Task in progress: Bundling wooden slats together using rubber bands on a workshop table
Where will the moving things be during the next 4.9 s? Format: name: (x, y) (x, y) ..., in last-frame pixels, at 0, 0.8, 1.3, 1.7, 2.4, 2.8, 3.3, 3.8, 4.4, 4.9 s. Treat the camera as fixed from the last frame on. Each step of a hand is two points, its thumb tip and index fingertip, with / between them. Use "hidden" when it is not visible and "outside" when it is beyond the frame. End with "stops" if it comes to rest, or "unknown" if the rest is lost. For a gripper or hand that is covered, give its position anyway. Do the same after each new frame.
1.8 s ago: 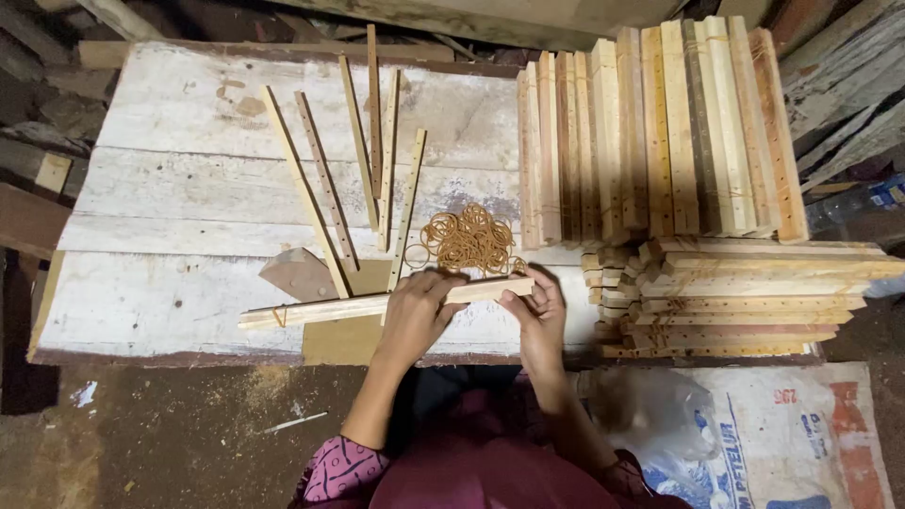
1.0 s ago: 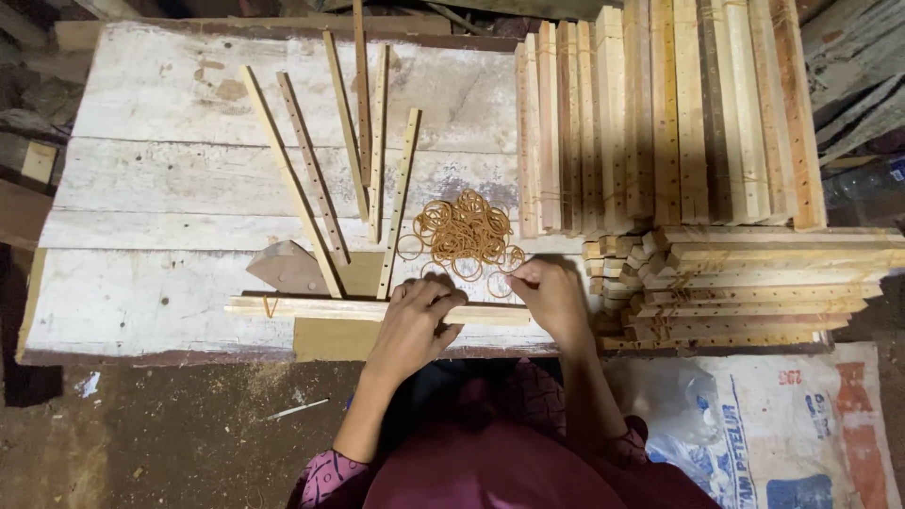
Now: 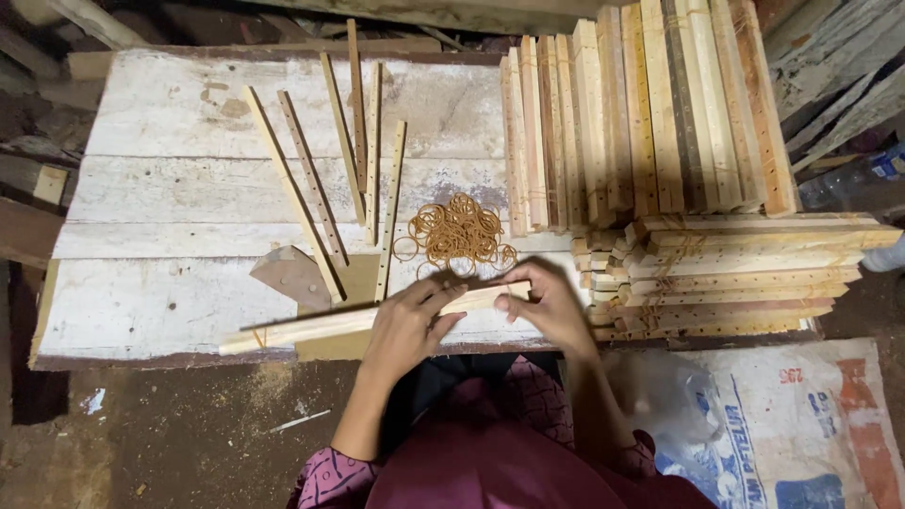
bundle of pale wooden slats: (379, 318) (392, 329) (352, 304) (507, 145) (564, 115) stops
pair of pinkish and pale drilled slats: (314, 178) (314, 178) (314, 178) (314, 178) (314, 178) (314, 178) (314, 178) (375, 203) (317, 181) (324, 177)
tan rubber band: (509, 288) (502, 299) (476, 316) (544, 249) hidden hidden hidden hidden hidden hidden
left hand: (461, 315)/(460, 299) (493, 352)/(494, 322) (453, 325)/(454, 306) (531, 237)/(540, 211) (555, 187)/(567, 156) (568, 184)/(572, 143) (395, 202)/(389, 190) (316, 253)/(292, 234) (304, 253)/(296, 233) (308, 253)/(291, 228)
right hand: (497, 297)/(501, 277) (493, 263)/(470, 267) (490, 332)/(498, 306) (542, 275)/(556, 268) (561, 217)/(560, 212) (562, 209)/(557, 199) (458, 234)/(453, 226) (363, 271)/(383, 219) (325, 236)/(322, 202) (325, 228)/(332, 205)

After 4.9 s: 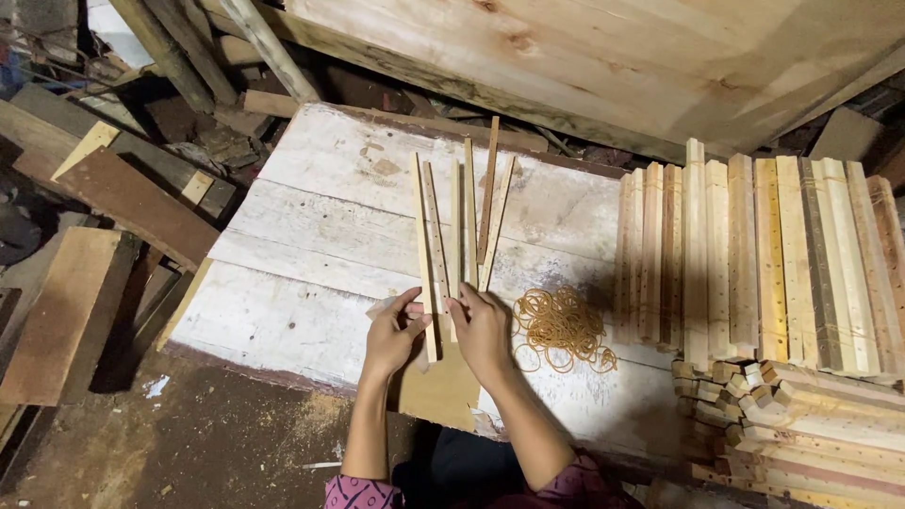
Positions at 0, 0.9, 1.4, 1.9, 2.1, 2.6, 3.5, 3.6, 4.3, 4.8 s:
pair of pinkish and pale drilled slats: (454, 254) (490, 293) (534, 371) (513, 396) (509, 398) (503, 396) (508, 389) stops
left hand: (428, 321)/(416, 293) (497, 306)/(493, 283) (525, 390)/(559, 366) (576, 412)/(582, 385) (578, 408)/(579, 383) (573, 406)/(579, 384) (571, 410)/(577, 392) (576, 411)/(581, 392) (610, 366)/(618, 357) (603, 363)/(595, 361)
right hand: (450, 302)/(459, 283) (496, 371)/(488, 364) (639, 360)/(678, 327) (610, 395)/(632, 365) (603, 396)/(624, 369) (617, 381)/(621, 373) (601, 370)/(601, 359) (604, 371)/(603, 362) (606, 362)/(610, 354) (643, 367)/(642, 357)

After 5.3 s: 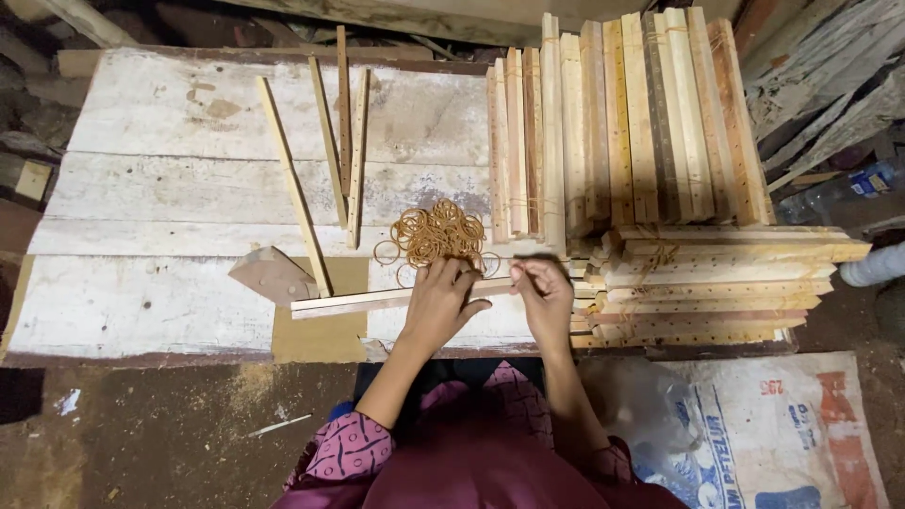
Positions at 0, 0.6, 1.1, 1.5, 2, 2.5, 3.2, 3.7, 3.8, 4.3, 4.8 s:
pair of pinkish and pale drilled slats: (404, 297) (402, 296) (408, 287) (414, 288) (504, 224) (567, 247) (507, 292) (496, 297) (501, 307) stops
yellowish-brown slat bundle: (676, 338) (676, 338) (676, 338) (676, 338) (676, 338) (676, 338) (695, 396) (656, 445) (648, 468) (665, 455) (797, 403)
tan rubber band: (516, 277) (482, 294) (525, 288) (514, 287) (538, 299) hidden hidden hidden hidden hidden hidden
left hand: (486, 306)/(477, 280) (486, 271)/(476, 241) (514, 316)/(503, 288) (513, 305)/(505, 275) (527, 290)/(513, 285) (506, 309)/(513, 273) (481, 310)/(485, 295) (485, 295)/(486, 282) (493, 303)/(491, 288) (490, 309)/(487, 293) (488, 309)/(483, 292)
right hand: (513, 268)/(519, 263) (476, 317)/(478, 324) (514, 277)/(504, 257) (534, 313)/(557, 269) (536, 317)/(556, 316) (543, 284)/(550, 256) (602, 327)/(596, 323) (695, 417)/(689, 422) (676, 416)/(671, 421) (637, 422)/(631, 420) (709, 398)/(724, 398)

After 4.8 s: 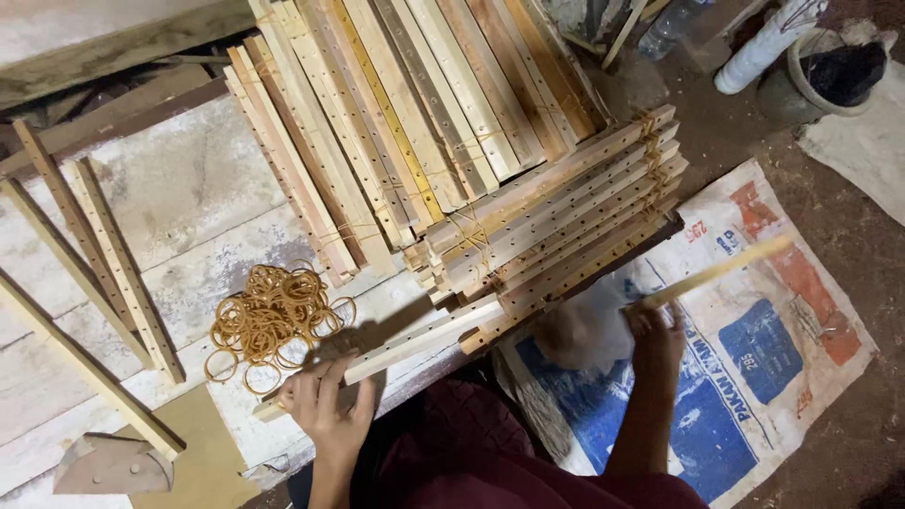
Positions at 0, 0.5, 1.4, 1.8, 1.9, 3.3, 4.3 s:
pair of pinkish and pale drilled slats: (382, 356) (374, 364) (358, 390) (298, 437) (277, 444) (283, 437) outside
yellowish-brown slat bundle: (707, 274) (480, 94) (411, 67) stops
tan rubber band: hidden hidden (247, 442) (189, 500) (168, 508) outside outside
tan rubber band: hidden hidden hidden hidden hidden (392, 349) (367, 412)
left hand: (366, 370)/(350, 358) (365, 376)/(350, 357) (366, 396)/(348, 368) (372, 412)/(361, 388) (354, 413)/(345, 388) (376, 383)/(352, 359) (363, 478)/(332, 451)
right hand: (631, 314)/(644, 305) (489, 189)/(491, 158) (490, 359)/(480, 329) (426, 379)/(415, 374) (397, 376)/(388, 368) (380, 355)/(382, 342) (367, 407)/(345, 371)

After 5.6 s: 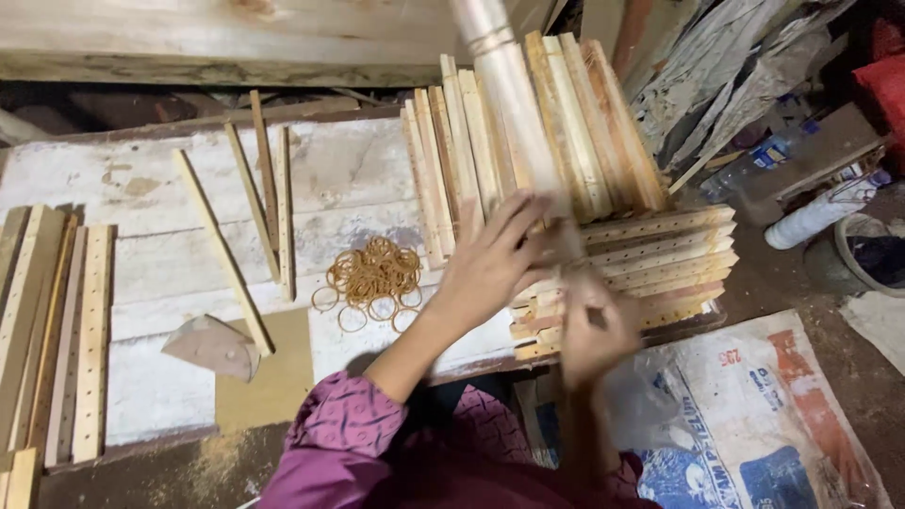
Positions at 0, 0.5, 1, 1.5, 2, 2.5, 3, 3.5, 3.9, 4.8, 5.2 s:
pair of pinkish and pale drilled slats: (526, 134) (583, 136) (574, 124) stops
pair of brown and pale drilled slats: (280, 202) (280, 202) (280, 202) (291, 193) (282, 170) (323, 200) (341, 288) (420, 318) (426, 334) (342, 387) (344, 389)
long pale yellow slat: (223, 252) (223, 252) (223, 252) (226, 225) (237, 188) (282, 195) (285, 226) stops
olive-tan wooden slat: (253, 202) (253, 202) (253, 202) (253, 202) (247, 186) (296, 206) (302, 230) stops
left hand: (558, 275)/(562, 223) (571, 211)/(585, 179) (292, 273)/(271, 253) (260, 274)/(240, 250) (289, 254)/(259, 221) (338, 284)/(311, 239) (333, 285)/(337, 275) (392, 361)/(397, 337) (394, 373)/(406, 350) (402, 369)/(400, 346) (397, 376)/(397, 358)
right hand: (564, 276)/(583, 280) (602, 200)/(610, 197) (364, 255)/(356, 248) (285, 259)/(295, 228) (283, 211)/(294, 199) (322, 239)/(331, 228) (356, 357)/(355, 331) (417, 315)/(417, 287) (424, 323)/(429, 298) (441, 322)/(443, 306) (425, 295)/(427, 291)

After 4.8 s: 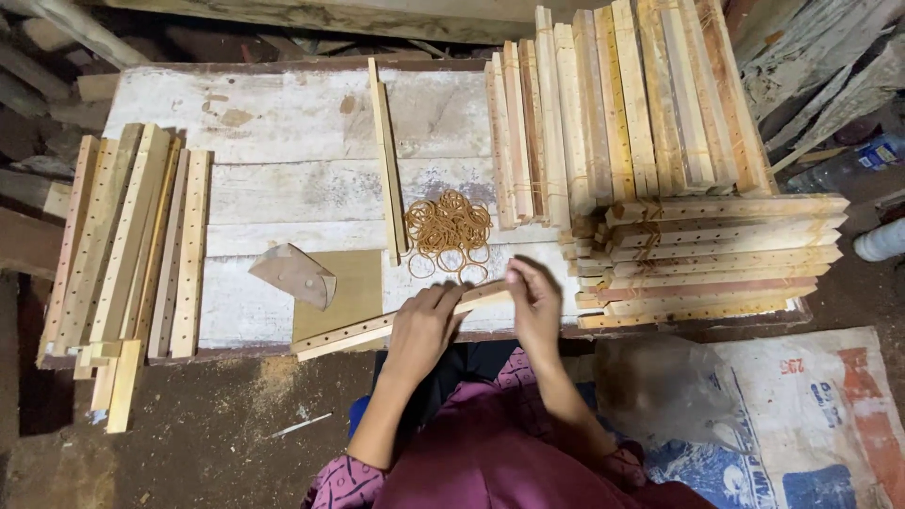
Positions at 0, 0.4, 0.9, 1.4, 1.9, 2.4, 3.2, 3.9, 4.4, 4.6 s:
pair of brown and pale drilled slats: (403, 320) (404, 321) (388, 312) (395, 316) (382, 317) (377, 230) (394, 211) (408, 276) (412, 289) (405, 280)
tan rubber band: (478, 252) (482, 255) (503, 261) (460, 287) (475, 288) (454, 306) (401, 141) (328, 316) (329, 330) (338, 348)
tan rubber band: (474, 273) (474, 273) (474, 273) (474, 273) (474, 273) (474, 273) (470, 270) (520, 238) (475, 273) (449, 248)
left hand: (464, 310)/(465, 289) (458, 317)/(460, 301) (445, 310)/(445, 288) (444, 293)/(441, 266) (454, 312)/(461, 298) (408, 271)/(388, 251) (402, 249)/(394, 223) (440, 277)/(435, 253) (443, 286)/(438, 261) (429, 271)/(419, 251)
right hand: (507, 273)/(511, 257) (489, 247)/(491, 243) (519, 246)/(509, 233) (463, 313)/(468, 317) (500, 284)/(495, 267) (472, 304)/(466, 287) (472, 285)/(472, 280) (532, 249)/(526, 241) (473, 298)/(472, 284) (535, 286)/(511, 293)

